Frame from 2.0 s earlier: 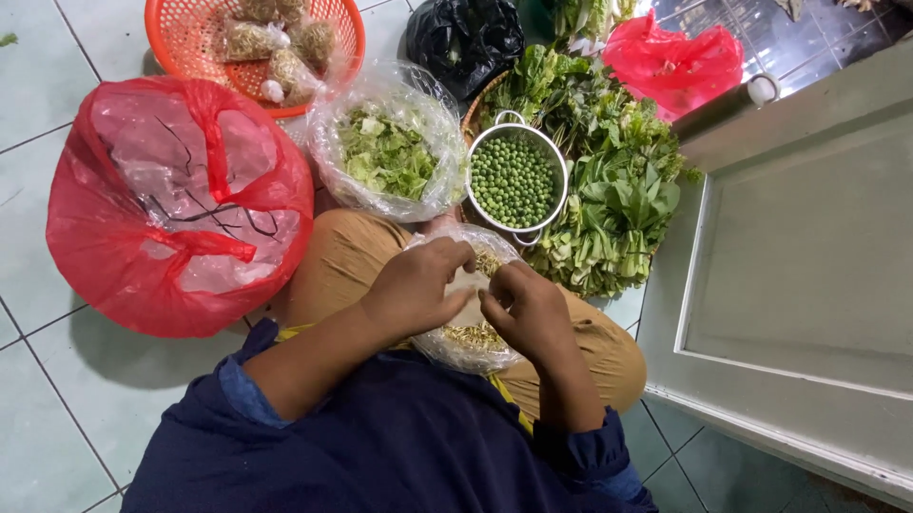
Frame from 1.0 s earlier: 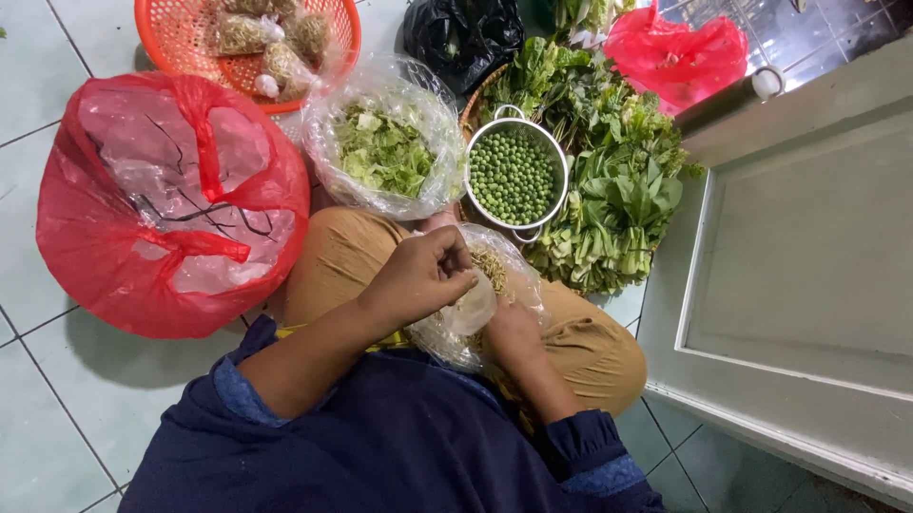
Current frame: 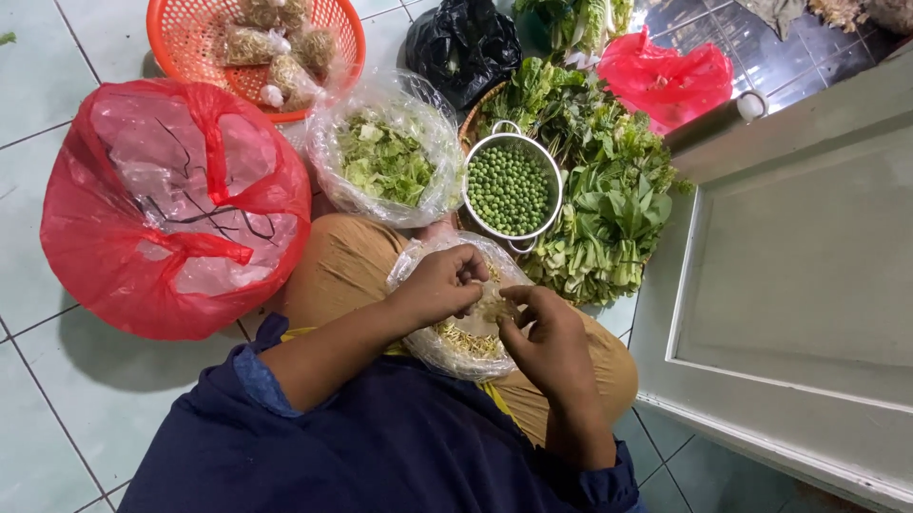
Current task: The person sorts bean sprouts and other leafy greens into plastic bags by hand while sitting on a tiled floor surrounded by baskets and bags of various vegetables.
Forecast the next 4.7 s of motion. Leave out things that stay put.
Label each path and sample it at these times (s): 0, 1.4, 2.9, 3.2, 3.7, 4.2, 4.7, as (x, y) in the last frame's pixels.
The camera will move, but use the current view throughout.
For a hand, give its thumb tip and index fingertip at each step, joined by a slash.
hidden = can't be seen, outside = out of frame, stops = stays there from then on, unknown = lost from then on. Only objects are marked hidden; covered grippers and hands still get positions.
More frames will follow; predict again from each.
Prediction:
small clear plastic bag: (484, 309) (473, 300) (476, 304) (463, 300) (463, 310) stops
left hand: (473, 292)/(480, 281) (464, 272)/(479, 254) (466, 281)/(483, 285) (449, 281)/(470, 266) (452, 292)/(479, 289) (455, 291)/(470, 303) (463, 298)/(470, 290)
right hand: (505, 324)/(504, 296) (452, 333)/(465, 322) (510, 310)/(502, 283) (518, 320)/(507, 301) (488, 319)/(491, 308) (470, 331)/(483, 309) (489, 311)/(491, 301)

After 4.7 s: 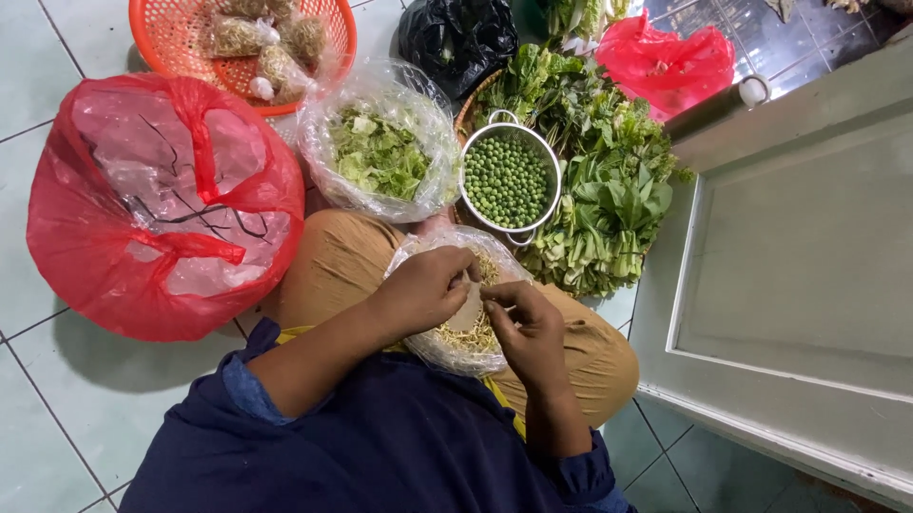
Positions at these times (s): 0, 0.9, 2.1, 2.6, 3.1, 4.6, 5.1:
left hand: (461, 291)/(468, 283) (458, 283)/(466, 272) (462, 275)/(474, 257) (465, 277)/(478, 261) (457, 272)/(467, 267) stops
right hand: (488, 304)/(490, 294) (463, 327)/(475, 304) (488, 342)/(494, 332) (497, 304)/(489, 290) (514, 305)/(519, 307) (444, 344)/(466, 318) (471, 341)/(483, 336)

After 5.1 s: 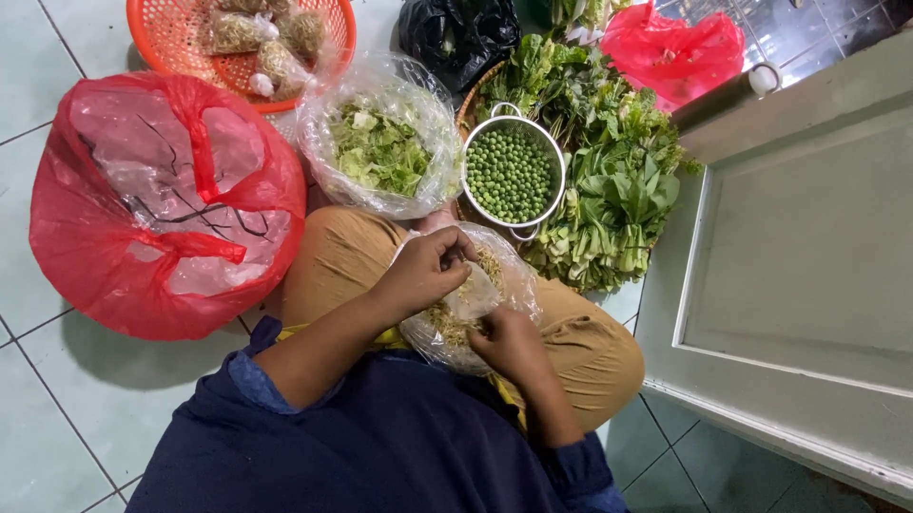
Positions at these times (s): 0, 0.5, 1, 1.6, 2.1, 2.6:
left hand: (461, 272)/(470, 262) (469, 276)/(476, 267) (468, 275)/(477, 269) (455, 256)/(466, 250) (451, 273)/(467, 269) (466, 283)/(480, 280)
right hand: (473, 338)/(485, 333) (505, 318)/(506, 295) (490, 306)/(493, 291) (513, 302)/(509, 282) (491, 309)/(481, 294) (509, 291)/(515, 290)

